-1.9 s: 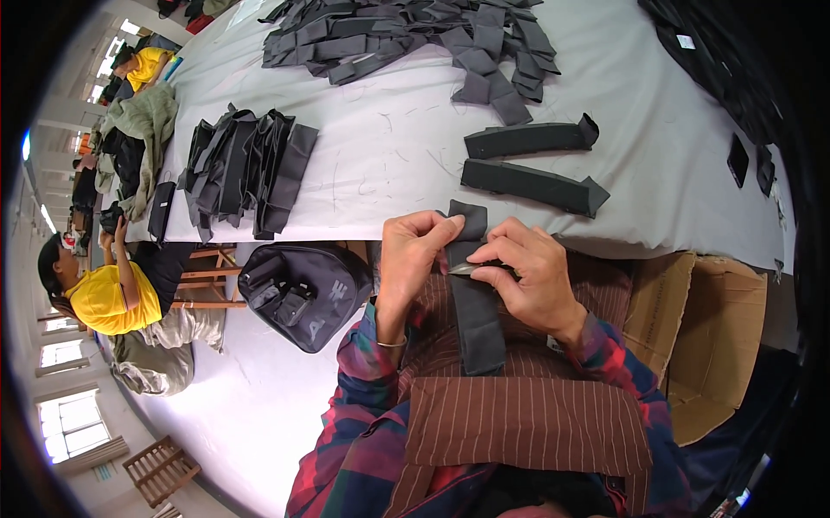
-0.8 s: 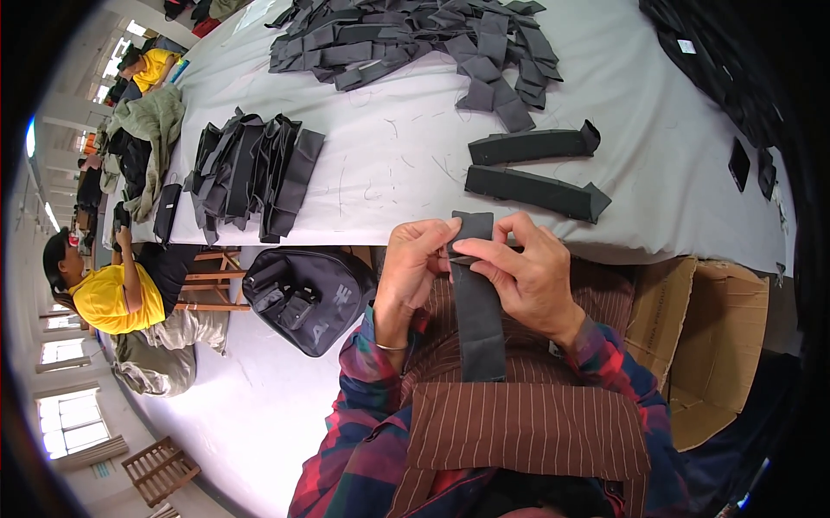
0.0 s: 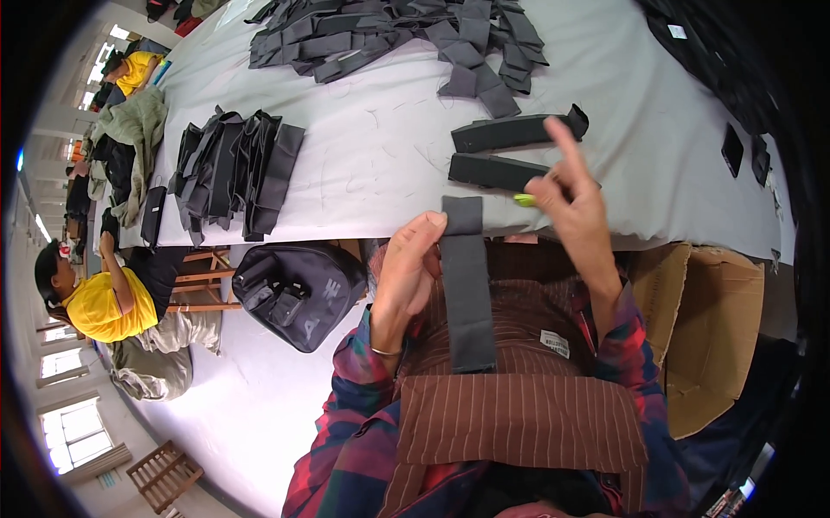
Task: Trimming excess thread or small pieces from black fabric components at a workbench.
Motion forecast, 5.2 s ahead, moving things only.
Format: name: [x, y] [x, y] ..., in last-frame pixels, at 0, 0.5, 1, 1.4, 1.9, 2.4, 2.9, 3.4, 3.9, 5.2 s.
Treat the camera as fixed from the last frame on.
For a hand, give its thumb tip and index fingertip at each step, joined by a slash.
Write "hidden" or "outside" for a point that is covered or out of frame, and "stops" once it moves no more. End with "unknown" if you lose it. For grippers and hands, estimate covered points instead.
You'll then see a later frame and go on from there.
black sewn fabric strip: [467, 285] [437, 259] [437, 192] [463, 177] [439, 179] [442, 209] [430, 206] [435, 195] [463, 183] [465, 201]
thread snips with yellow-green ribbon: [550, 194] [517, 263] [516, 220] [489, 261] [476, 286] [503, 276] [520, 265] [540, 227] [539, 210] [531, 238]
left hand: [438, 221]/[450, 222] [438, 232]/[426, 202] [425, 206]/[405, 152] [435, 193]/[449, 181] [428, 197]/[430, 196] [412, 212]/[433, 195] [426, 230]/[426, 199] [414, 210]/[430, 190] [464, 226]/[445, 168] [458, 245]/[462, 219]
right hand: [532, 179]/[538, 139] [485, 265]/[487, 268] [482, 233]/[474, 195] [482, 252]/[470, 245] [491, 270]/[475, 270] [513, 267]/[499, 262] [521, 264]/[508, 255] [532, 236]/[526, 232] [529, 221]/[521, 224] [523, 246]/[515, 244]

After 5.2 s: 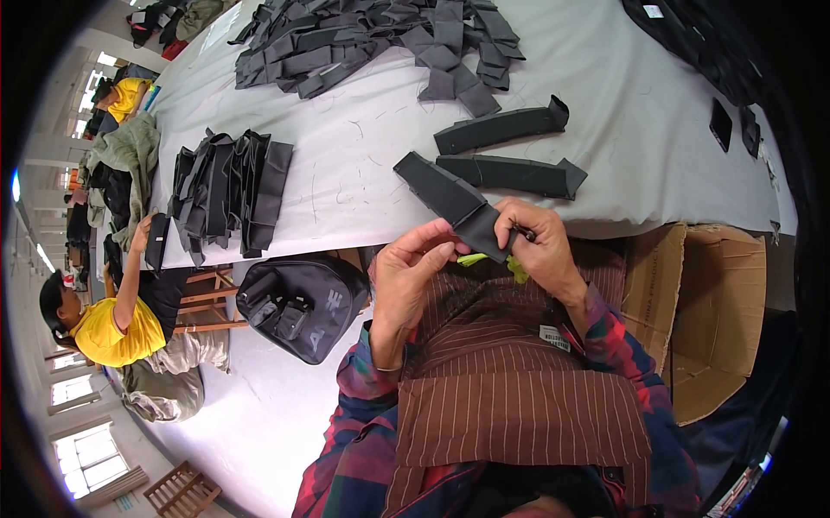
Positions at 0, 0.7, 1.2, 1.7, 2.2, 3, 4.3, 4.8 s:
black sewn fabric strip: [451, 202] [448, 194] [438, 188] [438, 186] [437, 183] [417, 197] [398, 186] [397, 194]
thread snips with yellow-green ribbon: [520, 233] [517, 236] [494, 249] [474, 240] [475, 243] [481, 254] [516, 189] [489, 204]
left hand: [448, 246]/[450, 220] [442, 241]/[439, 241] [440, 230]/[440, 232] [443, 232]/[444, 232] [445, 233]/[445, 232] [411, 188]/[411, 182] [390, 197]/[387, 168] [399, 199]/[387, 177]
right hand: [513, 242]/[504, 241] [513, 241]/[501, 242] [498, 255]/[487, 243] [479, 236]/[482, 229] [479, 241]/[482, 236] [493, 257]/[474, 231] [503, 195]/[502, 172] [483, 209]/[483, 199]

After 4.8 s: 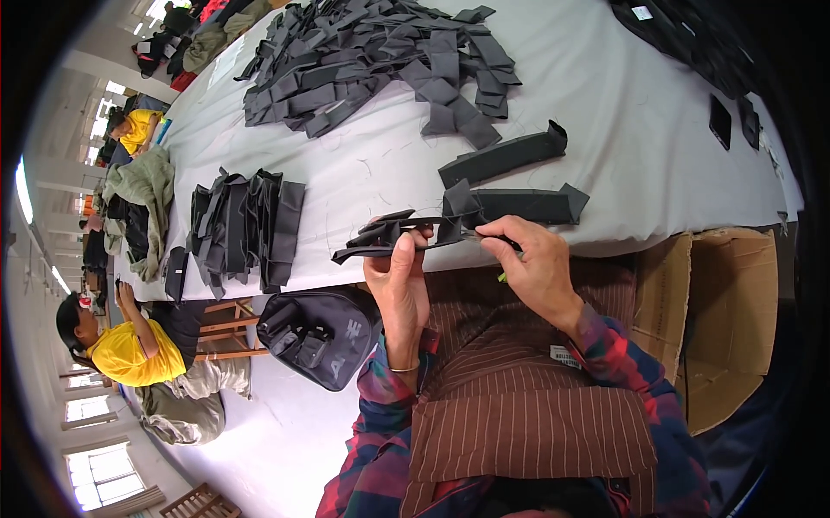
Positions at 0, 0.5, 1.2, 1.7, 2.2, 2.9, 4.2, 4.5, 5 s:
black sewn fabric strip: [405, 233] [410, 244] [416, 247] [422, 247] [418, 243] [424, 253] [455, 280] stops
thread snips with yellow-green ribbon: [493, 237] [482, 246] [464, 244] [465, 239] [466, 234] [488, 236] [477, 231] [475, 216] [475, 213]
left hand: [407, 238]/[395, 217] [427, 250]/[391, 215] [439, 262]/[397, 215] [450, 266]/[404, 218] [447, 267]/[399, 213] [422, 235]/[387, 196] [447, 250]/[437, 217] [462, 258]/[454, 224] [465, 262]/[457, 222]
right hand: [487, 242]/[487, 232] [485, 248]/[494, 244] [470, 248]/[471, 239] [471, 242]/[478, 243] [472, 237]/[474, 235] [488, 243]/[483, 233] [489, 234]/[481, 222] [488, 219]/[480, 203] [486, 216]/[477, 200]

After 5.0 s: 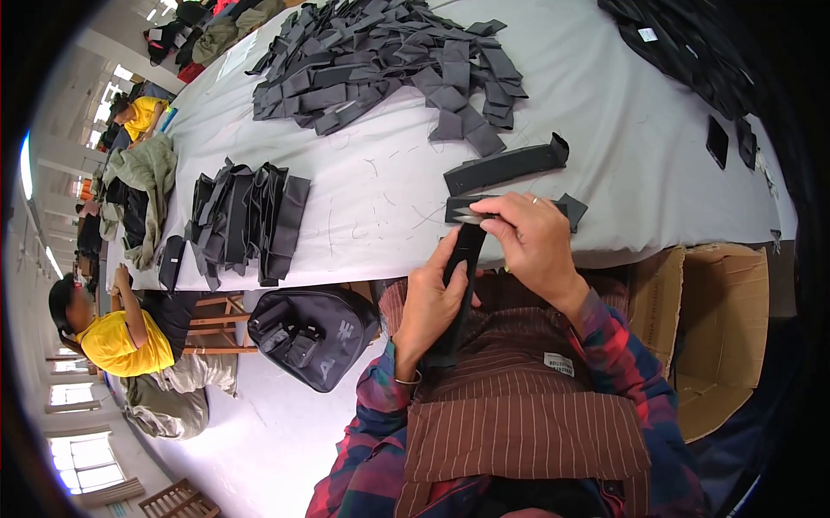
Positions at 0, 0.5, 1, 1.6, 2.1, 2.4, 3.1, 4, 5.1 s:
black sewn fabric strip: [458, 285] [456, 284] [454, 273] [471, 280] [458, 262] [466, 266] [462, 272] [450, 262] [476, 254]
thread snips with yellow-green ribbon: [479, 216] [484, 221] [498, 216] [516, 229] [474, 293] [483, 244] [495, 241] [490, 245] [505, 265]
left hand: [464, 265]/[458, 226] [458, 261]/[453, 223] [449, 261]/[450, 224] [472, 274]/[459, 264] [448, 250]/[434, 238] [457, 258]/[437, 231] [456, 267]/[456, 239] [462, 259]/[447, 230] [455, 235]/[463, 239]
right hand: [489, 220]/[481, 203] [497, 226]/[492, 211] [499, 223]/[498, 205] [498, 232]/[503, 220] [489, 279]/[469, 271] [476, 251]/[474, 235] [492, 245]/[488, 232] [492, 249]/[494, 241] [496, 263]/[477, 246]

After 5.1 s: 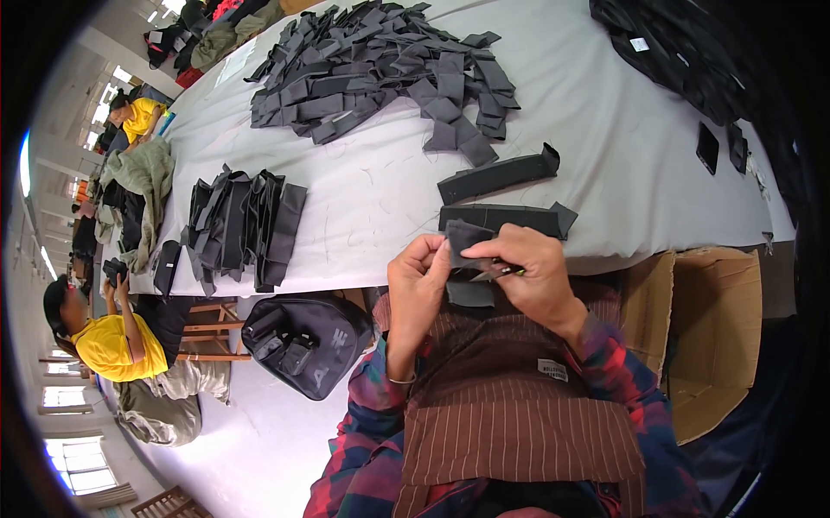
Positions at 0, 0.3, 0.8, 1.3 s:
black sewn fabric strip: [469, 259] [467, 262] [453, 249] [424, 229]
thread snips with yellow-green ribbon: [498, 269] [492, 263] [510, 225] [491, 256]
left hand: [449, 241]/[457, 245] [447, 239]/[456, 244] [446, 255]/[439, 242] [444, 260]/[420, 256]
right hand: [489, 268]/[471, 251] [491, 263]/[469, 245] [502, 238]/[496, 212] [491, 263]/[492, 243]

